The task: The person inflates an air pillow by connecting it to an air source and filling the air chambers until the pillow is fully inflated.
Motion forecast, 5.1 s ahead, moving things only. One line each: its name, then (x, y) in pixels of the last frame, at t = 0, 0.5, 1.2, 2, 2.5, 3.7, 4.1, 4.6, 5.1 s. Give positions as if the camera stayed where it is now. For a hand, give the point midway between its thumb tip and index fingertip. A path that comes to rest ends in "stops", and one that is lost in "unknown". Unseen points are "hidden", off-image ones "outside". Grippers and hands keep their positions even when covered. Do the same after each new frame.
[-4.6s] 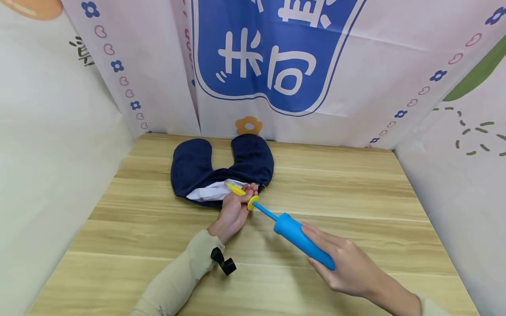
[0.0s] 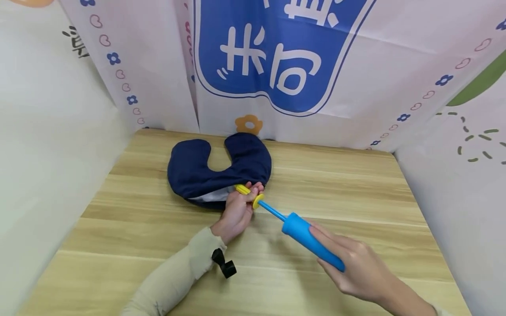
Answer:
blue hand pump with yellow nozzle: (296, 227) (278, 220) (304, 230) (312, 237) (271, 220) (290, 226) (291, 226) (282, 220) (284, 224)
left hand: (248, 187) (251, 192) (253, 187) (251, 188) (247, 194) (235, 185) (241, 189) (235, 183) (241, 190)
right hand: (304, 242) (286, 234) (311, 245) (322, 252) (279, 234) (300, 240) (300, 239) (292, 234) (291, 235)

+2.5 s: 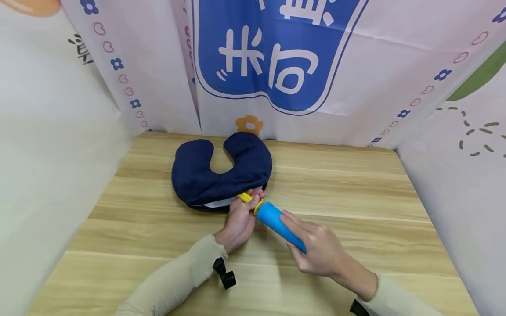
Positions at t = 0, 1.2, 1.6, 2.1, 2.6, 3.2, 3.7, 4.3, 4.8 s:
navy inflatable neck pillow: (221, 182) (213, 177) (215, 180) (212, 177) (213, 180) stops
blue hand pump with yellow nozzle: (272, 218) (291, 223) (292, 223) (283, 217) (285, 221) (300, 226) (273, 215) (309, 228) (268, 213)
left hand: (248, 193) (236, 184) (242, 188) (236, 182) (242, 189) (243, 186) (246, 191) (247, 186) (245, 191)
right hand: (280, 231) (301, 236) (300, 235) (292, 230) (292, 231) (314, 239) (281, 225) (320, 240) (276, 224)

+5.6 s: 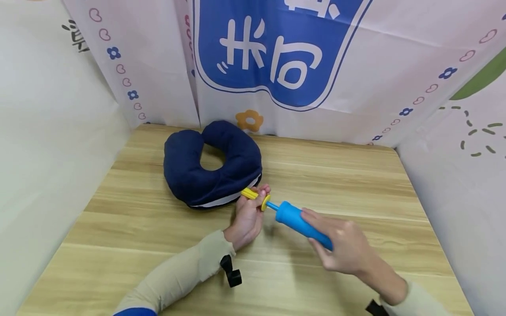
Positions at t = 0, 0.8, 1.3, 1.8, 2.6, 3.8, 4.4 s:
navy inflatable neck pillow: (213, 179) (217, 180) (218, 179) (219, 181) (219, 177) (221, 171) (221, 168)
blue hand pump with yellow nozzle: (290, 216) (300, 219) (291, 217) (290, 217) (283, 209) (282, 202) (282, 202)
left hand: (254, 189) (260, 188) (255, 186) (259, 190) (234, 190) (233, 176) (233, 176)
right hand: (298, 227) (306, 230) (300, 229) (294, 226) (290, 220) (282, 206) (262, 195)

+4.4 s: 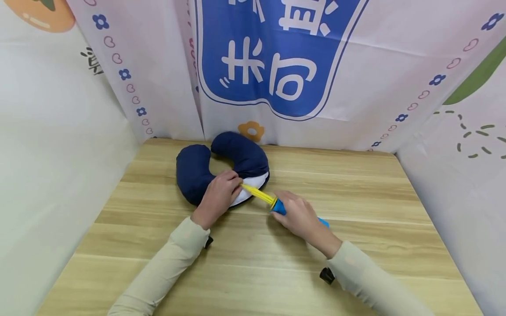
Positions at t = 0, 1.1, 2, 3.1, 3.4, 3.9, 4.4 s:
navy inflatable neck pillow: (225, 177) (230, 182) (223, 186) (231, 187) stops
blue hand pump with yellow nozzle: (285, 208) (297, 201) (345, 195) (351, 194) (346, 194) (350, 202) (350, 202)
left hand: (237, 185) (238, 191) (229, 195) (245, 198) stops
right hand: (266, 202) (271, 199) (313, 193) (324, 189) (323, 185) (291, 190) (257, 199)

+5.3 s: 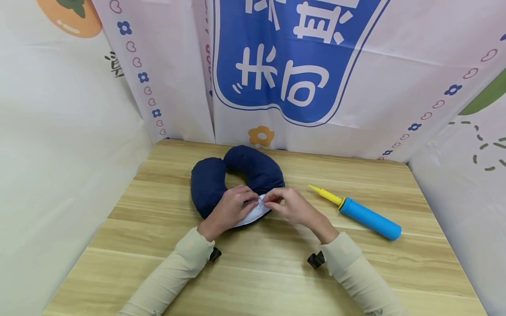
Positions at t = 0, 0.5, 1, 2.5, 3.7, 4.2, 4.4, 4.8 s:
navy inflatable neck pillow: (240, 190) (240, 190) (241, 190) (243, 192) (241, 197) (241, 196) (244, 193) (263, 187)
left hand: (252, 202) (251, 201) (252, 202) (247, 199) (255, 217) (250, 216) (241, 210) (230, 191)
right hand: (257, 204) (255, 203) (253, 204) (254, 206) (281, 191) (281, 192) (285, 199) (278, 216)

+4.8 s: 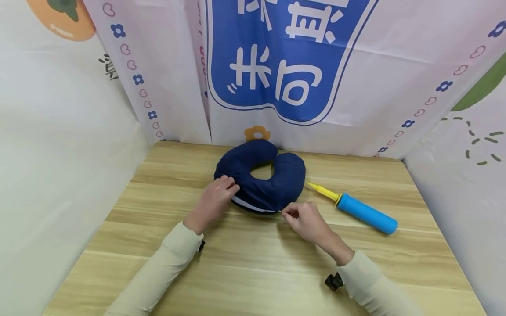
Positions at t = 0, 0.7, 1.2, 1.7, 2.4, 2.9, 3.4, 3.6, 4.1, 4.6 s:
left hand: (227, 190) (263, 225) (261, 219) (252, 213) (247, 205) (238, 204) (240, 207) (234, 204) (240, 207) (230, 203)
right hand: (275, 215) (262, 222) (258, 222) (260, 211) (252, 199) (259, 202) (258, 203) (263, 205) (257, 204) (268, 204)

